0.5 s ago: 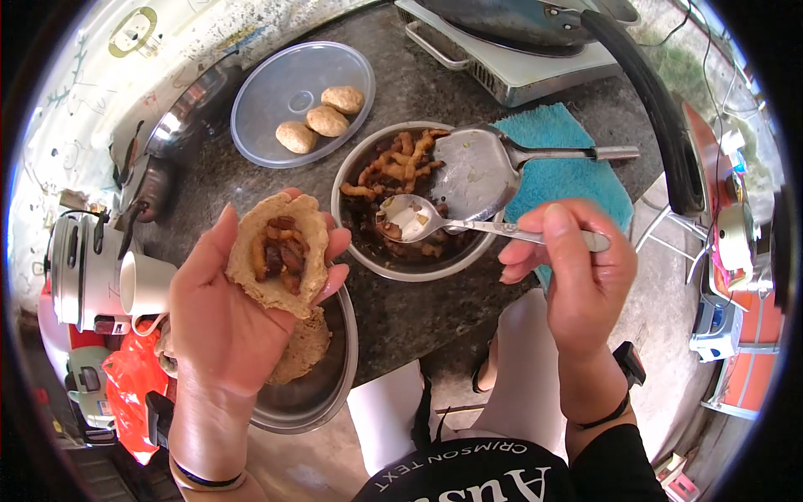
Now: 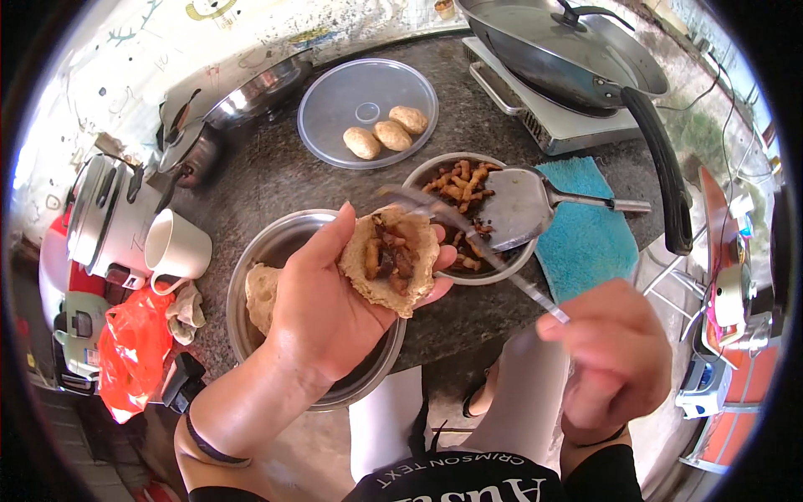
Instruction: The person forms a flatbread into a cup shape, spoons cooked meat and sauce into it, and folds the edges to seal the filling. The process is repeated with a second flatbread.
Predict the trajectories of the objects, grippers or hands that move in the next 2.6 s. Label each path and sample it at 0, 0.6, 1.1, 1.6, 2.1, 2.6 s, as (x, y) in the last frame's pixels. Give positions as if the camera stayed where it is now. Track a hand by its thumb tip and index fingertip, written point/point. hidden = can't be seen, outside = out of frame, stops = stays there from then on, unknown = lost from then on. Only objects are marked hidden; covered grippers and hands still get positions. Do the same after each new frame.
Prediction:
flatbread dough cup with meat filling: (390, 259) (360, 282) (342, 349) (329, 352) (335, 360) (345, 363)
metal spoon: (483, 250) (476, 257) (497, 285) (524, 326) stops
left hand: (342, 208)/(411, 205) (336, 234)/(382, 219) (339, 313)/(393, 294) (346, 342)/(384, 308) (342, 325)/(382, 329) (309, 253)/(402, 339)
right hand: (590, 373)/(564, 328) (522, 285)/(529, 262) (381, 382)/(353, 294) (368, 363)/(343, 321) (386, 347)/(372, 332) (374, 374)/(355, 320)

